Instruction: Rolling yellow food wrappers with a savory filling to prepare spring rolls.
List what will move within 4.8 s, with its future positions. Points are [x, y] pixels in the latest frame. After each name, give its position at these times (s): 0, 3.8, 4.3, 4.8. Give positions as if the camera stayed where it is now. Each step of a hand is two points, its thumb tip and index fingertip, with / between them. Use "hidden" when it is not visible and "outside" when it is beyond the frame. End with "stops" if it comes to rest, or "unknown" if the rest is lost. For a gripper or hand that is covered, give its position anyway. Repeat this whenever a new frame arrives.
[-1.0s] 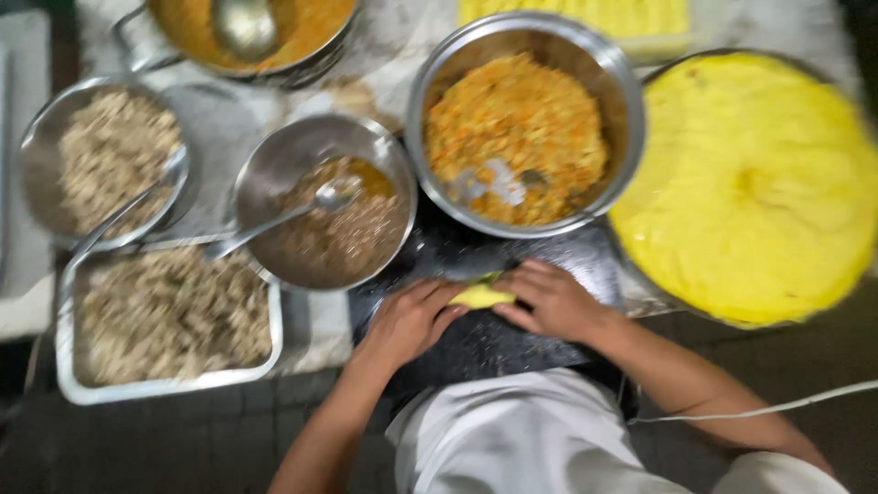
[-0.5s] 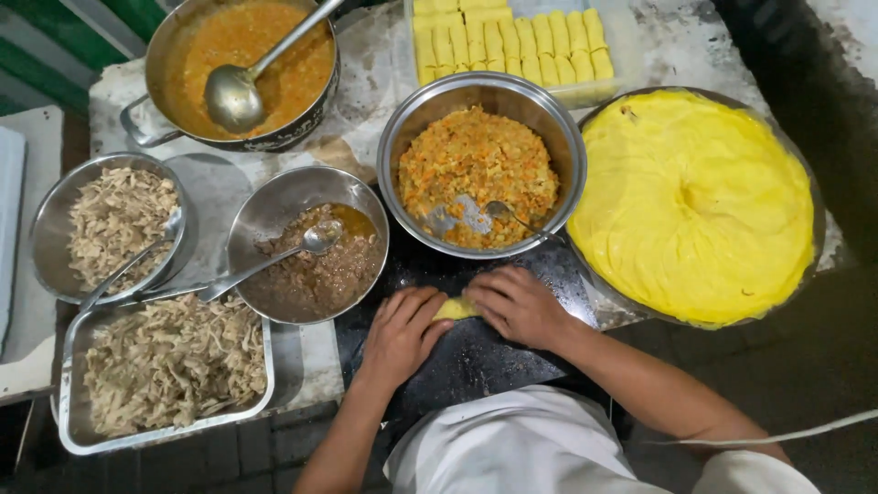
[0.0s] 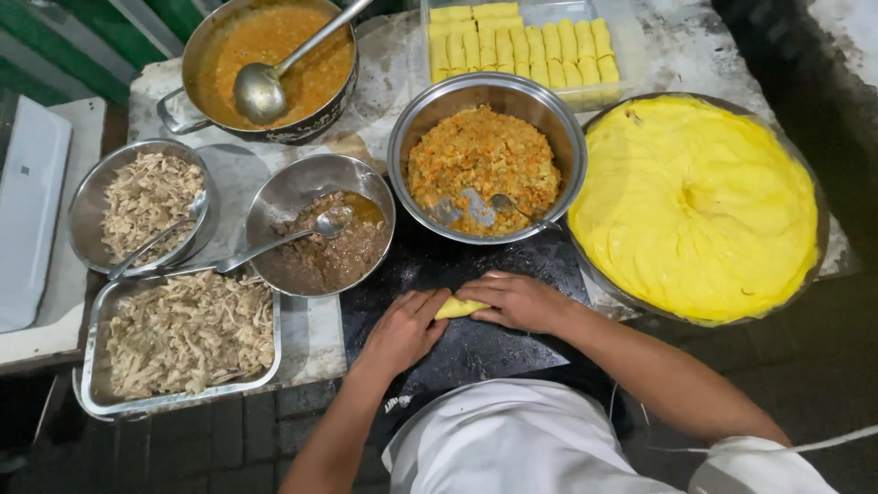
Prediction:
yellow spring roll: [460, 307] [544, 11] [552, 14] [552, 14]
right hand: [472, 313]/[454, 292] [561, 5]/outside [711, 131]/[711, 126] [781, 166]/[801, 192]

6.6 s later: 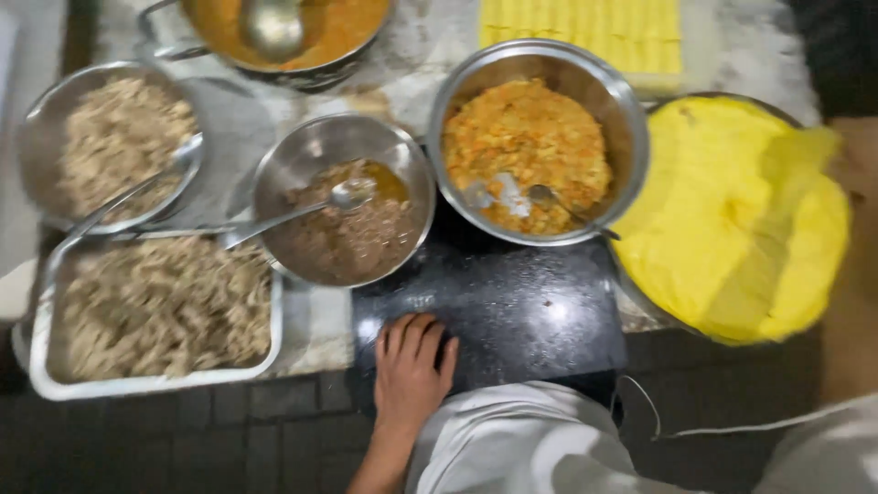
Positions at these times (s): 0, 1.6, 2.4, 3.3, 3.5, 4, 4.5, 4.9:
yellow spring roll wrapper: hidden [664, 296] [488, 312] stops
portion of orange vegetable filling: hidden hidden hidden hidden hidden [506, 220] [539, 259] [514, 299]
left hand: [454, 339]/[442, 329] [572, 368]/[557, 286] [453, 280]/[455, 269] [479, 377]/[477, 361] [475, 376]/[468, 362] [460, 368]/[456, 352] [449, 362]/[451, 349] [485, 357]/[483, 333]

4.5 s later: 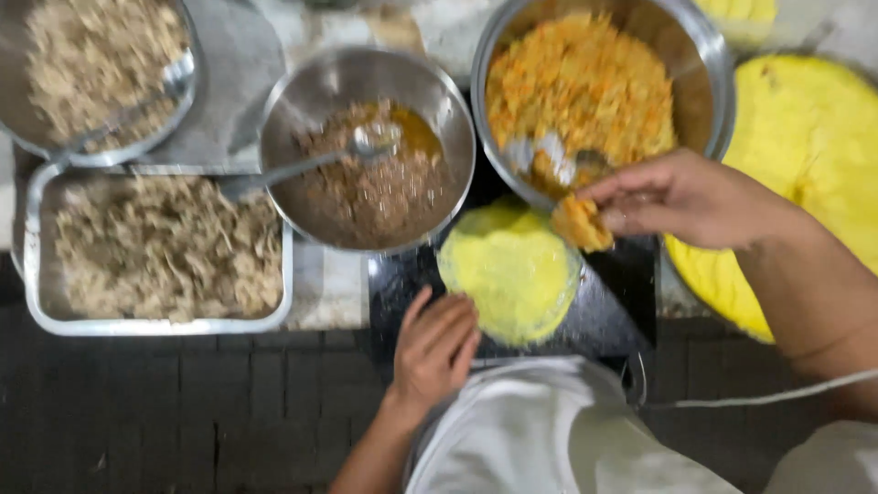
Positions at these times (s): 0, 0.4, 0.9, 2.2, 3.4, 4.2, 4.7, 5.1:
portion of orange vegetable filling: [582, 224] [546, 264] [508, 306] [524, 308] [515, 307] stops
left hand: [476, 330]/[478, 315] [512, 326]/[515, 303] [513, 322]/[513, 304] [500, 325]/[501, 302] [406, 271]/[308, 251] [394, 263]/[322, 236] [401, 258]/[328, 234] [401, 256]/[330, 231]
right hand: [608, 225]/[572, 201] [505, 320]/[493, 303] [527, 320]/[519, 303] [497, 250]/[478, 217] [377, 244]/[371, 239] [390, 248]/[381, 253] [401, 248]/[393, 250] [401, 247]/[392, 249]

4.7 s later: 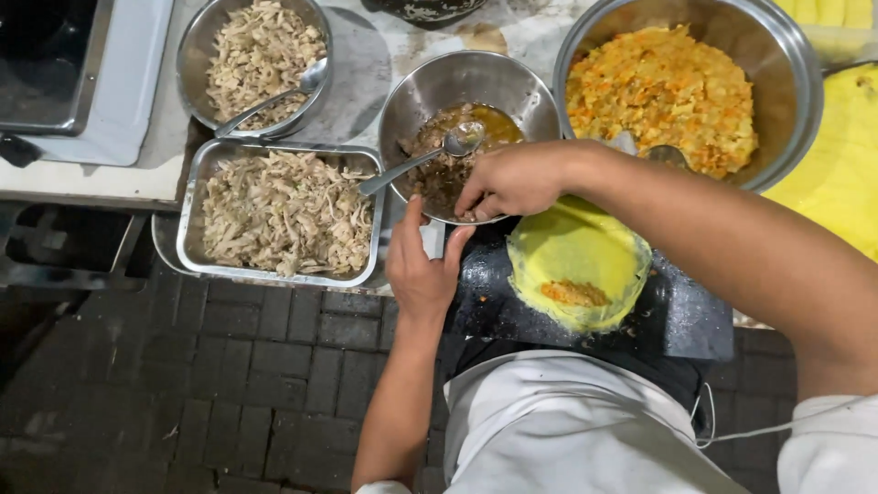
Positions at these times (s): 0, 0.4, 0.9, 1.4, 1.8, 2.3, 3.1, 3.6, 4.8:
portion of brown minced meat: [468, 215] [471, 216] [493, 172] [558, 277] [579, 274] [595, 278] [588, 278] stops
left hand: [475, 226]/[417, 197] [475, 224]/[419, 195] [472, 252]/[423, 224] [558, 289]/[559, 266] [558, 284]/[573, 276] [586, 288]/[593, 280] [554, 280]/[571, 274] [547, 278]/[561, 272] [581, 308]/[574, 302]
right hand: [475, 219]/[467, 223] [474, 221]/[466, 224] [503, 184]/[481, 175] [570, 283]/[563, 272] [601, 293]/[587, 274] [608, 293]/[600, 273] [615, 295]/[610, 289] [617, 296]/[614, 281] [591, 324]/[596, 315]

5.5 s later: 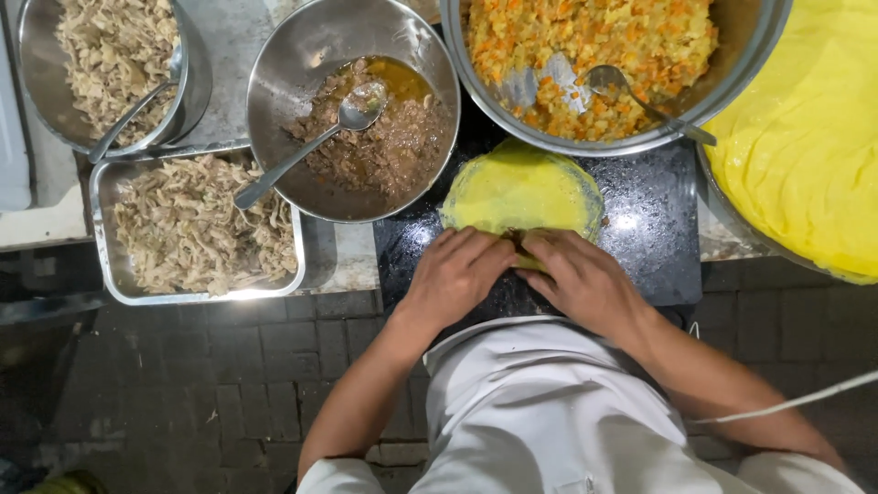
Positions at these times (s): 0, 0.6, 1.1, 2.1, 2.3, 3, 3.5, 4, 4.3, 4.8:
yellow spring roll wrapper: [521, 203] [521, 197] [521, 196] [519, 196] [517, 198] [525, 191] [519, 194] [521, 184] [517, 180] [525, 230]
left hand: [514, 252]/[515, 247] [495, 228]/[496, 217] [510, 249]/[512, 228] [504, 272]/[504, 262] [503, 268]/[506, 259] [509, 224]/[494, 182] [504, 236]/[503, 213] [507, 221]/[503, 191] [504, 214]/[505, 185] [515, 260]/[521, 241]
right hand: [524, 272]/[525, 242] [532, 227]/[527, 212] [537, 256]/[525, 225] [528, 273]/[523, 261] [528, 269]/[523, 255] [561, 219]/[585, 177] [542, 239]/[532, 206] [544, 192]/[538, 166] [536, 221]/[530, 188] [546, 264]/[536, 240]

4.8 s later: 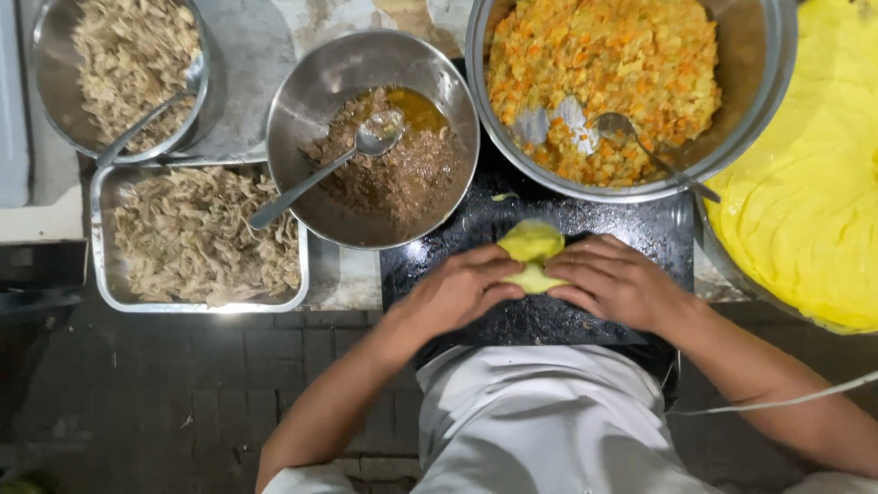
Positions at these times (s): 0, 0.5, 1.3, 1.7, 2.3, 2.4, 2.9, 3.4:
yellow spring roll wrapper: [532, 261] [540, 271] [533, 256] [536, 252] [553, 313] [577, 310] outside outside
left hand: [522, 291]/[528, 272] [537, 304]/[531, 270] [526, 254]/[520, 236] [524, 271]/[523, 239] [541, 325]/[541, 282] [557, 318]/[558, 277] [536, 242]/[499, 223] [539, 244]/[487, 205]
right hand: [551, 296]/[543, 272] [547, 260]/[546, 241] [548, 233]/[550, 222] [542, 268]/[529, 251] [543, 346]/[544, 316] [565, 340]/[556, 330] outside outside

